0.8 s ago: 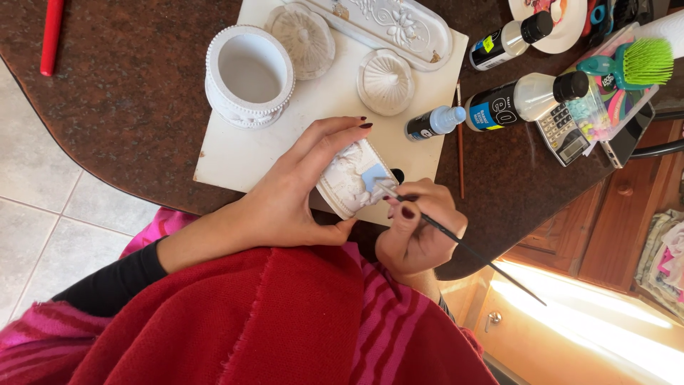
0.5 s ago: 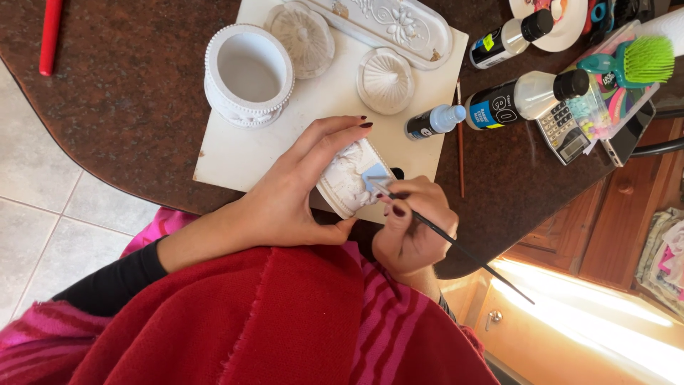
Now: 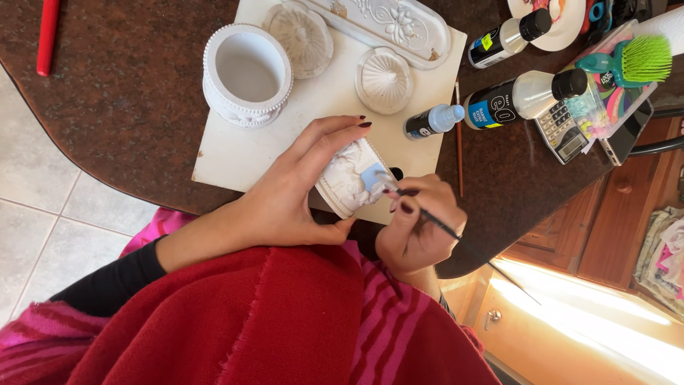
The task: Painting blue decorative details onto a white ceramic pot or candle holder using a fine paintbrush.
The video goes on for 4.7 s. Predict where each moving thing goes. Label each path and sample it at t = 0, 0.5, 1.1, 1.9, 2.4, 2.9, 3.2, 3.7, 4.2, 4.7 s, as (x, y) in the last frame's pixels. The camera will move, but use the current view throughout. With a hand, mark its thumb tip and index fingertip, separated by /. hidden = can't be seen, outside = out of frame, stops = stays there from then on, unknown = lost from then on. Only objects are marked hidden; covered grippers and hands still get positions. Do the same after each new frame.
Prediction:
white embossed ceramic pot with blue patch: (355, 178) (354, 178) (353, 178) (353, 172) (356, 174) (352, 177) (355, 172) (353, 172) (353, 168) (349, 164)
fine black-handled paintbrush: (457, 237) (451, 244) (453, 246) (489, 267) (446, 216) (467, 203) (464, 195) (458, 189) (469, 217) (424, 216)
left hand: (347, 222)/(367, 130) (347, 222)/(368, 130) (347, 222)/(368, 130) (347, 219)/(362, 127) (351, 221)/(359, 125) (360, 203)/(347, 145) (359, 196)/(347, 143) (358, 195)/(344, 143) (356, 197)/(339, 144) (351, 195)/(330, 145)
right hand: (408, 200)/(417, 193) (409, 210)/(419, 198) (407, 207)/(414, 197) (447, 220)/(452, 212) (433, 196)/(431, 168) (462, 193)/(455, 186) (433, 181)/(429, 180) (426, 179)/(422, 178) (450, 198)/(453, 188) (397, 190)/(408, 189)

